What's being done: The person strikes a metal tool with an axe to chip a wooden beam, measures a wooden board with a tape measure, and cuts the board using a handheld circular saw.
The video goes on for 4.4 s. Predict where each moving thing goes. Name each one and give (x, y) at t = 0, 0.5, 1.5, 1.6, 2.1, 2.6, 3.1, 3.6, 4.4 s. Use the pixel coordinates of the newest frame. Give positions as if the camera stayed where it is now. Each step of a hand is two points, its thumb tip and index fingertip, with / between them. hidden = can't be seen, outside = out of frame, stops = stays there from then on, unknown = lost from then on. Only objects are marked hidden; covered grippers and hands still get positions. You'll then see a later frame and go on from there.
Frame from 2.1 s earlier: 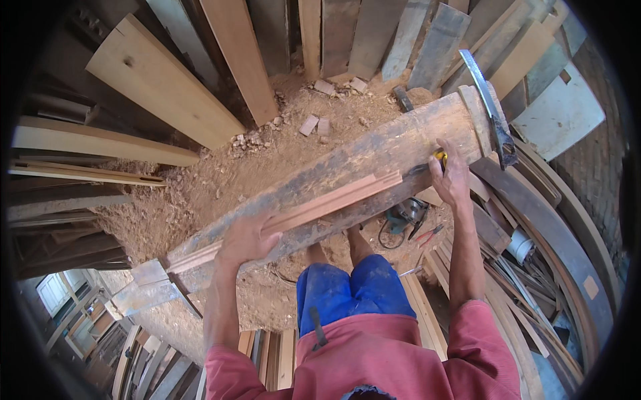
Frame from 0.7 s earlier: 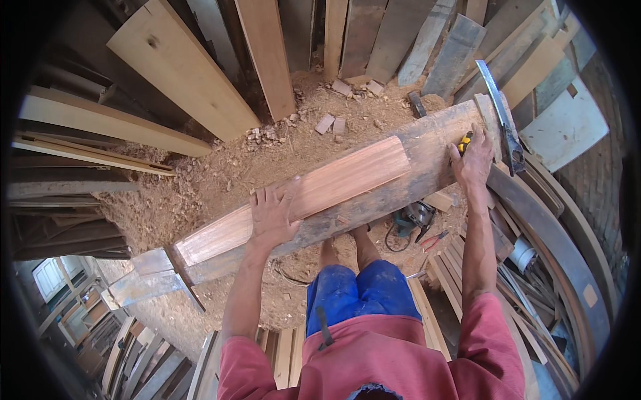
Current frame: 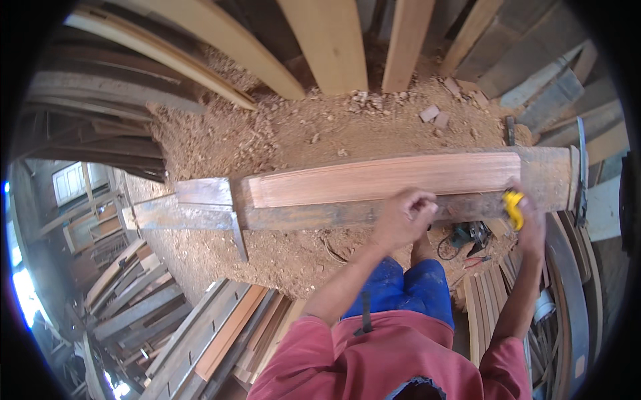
long reddish wooden board: (379, 179) (379, 179) (379, 179) (379, 179) (379, 179) (379, 179) (379, 179) (379, 179) (389, 170)
yellow tape measure: (514, 208) (434, 209) (517, 170) (518, 170) (474, 216) (554, 182) (552, 188) stops
wooden saw guide jig: (206, 193) (206, 193) (206, 193) (206, 193) (206, 193) (202, 197) (249, 170) (441, 139) (466, 122)
left hand: (434, 211)/(429, 195) (300, 211)/(299, 205) (243, 194)/(243, 194) (244, 194)/(244, 193) (249, 202)/(243, 192) (244, 224)/(224, 222) (284, 233)/(280, 227) (394, 240)/(409, 212) (420, 209)/(441, 189)
right hand: (516, 204)/(510, 184) (436, 218)/(427, 190) (519, 186)/(517, 163) (520, 187)/(518, 164) (487, 223)/(480, 203) (549, 182)/(559, 164) (436, 220)/(440, 205) (457, 210)/(453, 203) (475, 193)/(473, 185)

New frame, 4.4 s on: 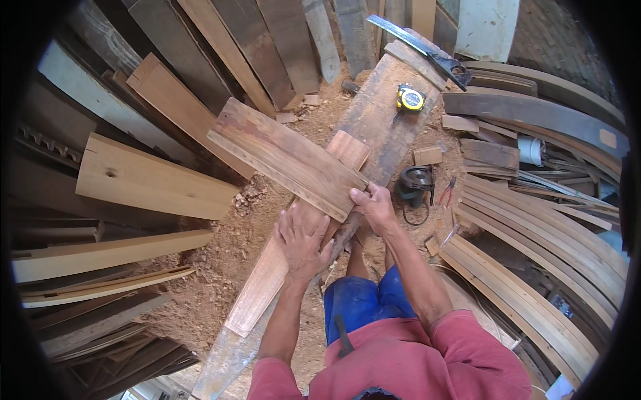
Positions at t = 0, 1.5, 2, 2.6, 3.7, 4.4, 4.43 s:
yellow tape measure: (410, 99) (410, 99) (410, 99) (403, 96) hidden (420, 87) (420, 87)
teal handheld circular saw: (415, 185) (415, 185) (415, 185) (415, 185) hidden (436, 222) (436, 222)
left hand: (330, 243)/(327, 217) (330, 242)/(329, 215) (330, 242)/(328, 216) (324, 245)/(325, 217) (319, 258)/(314, 243) (316, 246)/(317, 219) (317, 246)/(317, 218)
right hand: (351, 190)/(349, 182) (353, 188)/(349, 179) (355, 186)/(350, 179) (398, 108)/(408, 80) (397, 203)/(397, 195) (447, 221)/(446, 216) (446, 222)/(445, 216)

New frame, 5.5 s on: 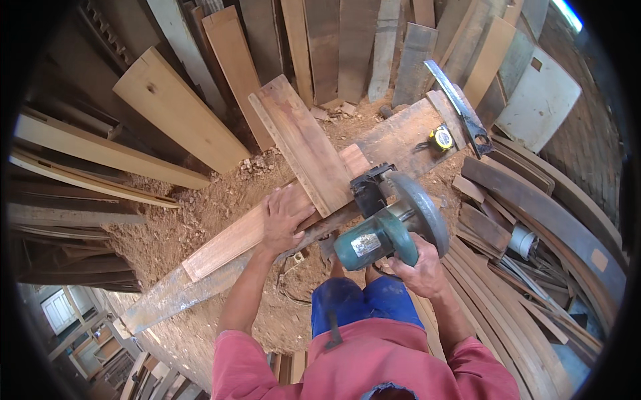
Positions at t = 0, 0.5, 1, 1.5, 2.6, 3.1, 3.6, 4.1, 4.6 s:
teal handheld circular saw: (391, 226) (376, 225) (357, 224) (359, 225) (381, 235) (346, 226) (331, 218) (325, 208) (327, 202)
left hand: (300, 233)/(312, 209) (305, 232)/(290, 198) stops
right hand: (391, 262)/(393, 240) (381, 260)/(386, 237) (373, 255)/(381, 241) (406, 260)/(402, 235) (394, 269)/(396, 252) (363, 255)/(367, 241) (347, 250)/(346, 234) (340, 238)/(337, 222) (333, 229)/(331, 215)

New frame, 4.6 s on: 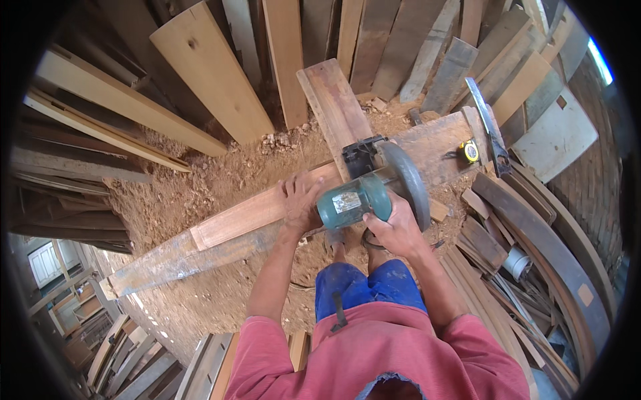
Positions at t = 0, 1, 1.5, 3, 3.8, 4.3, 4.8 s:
teal handheld circular saw: (374, 188) (428, 223) (422, 221) (375, 200) (366, 179) (361, 168) (358, 159)
right hand: (368, 216)/(367, 202) (427, 254)/(428, 237) (422, 252)/(423, 236) (376, 237)/(375, 220) (367, 211)/(370, 199) (362, 195)/(364, 185) (356, 181)/(360, 174)

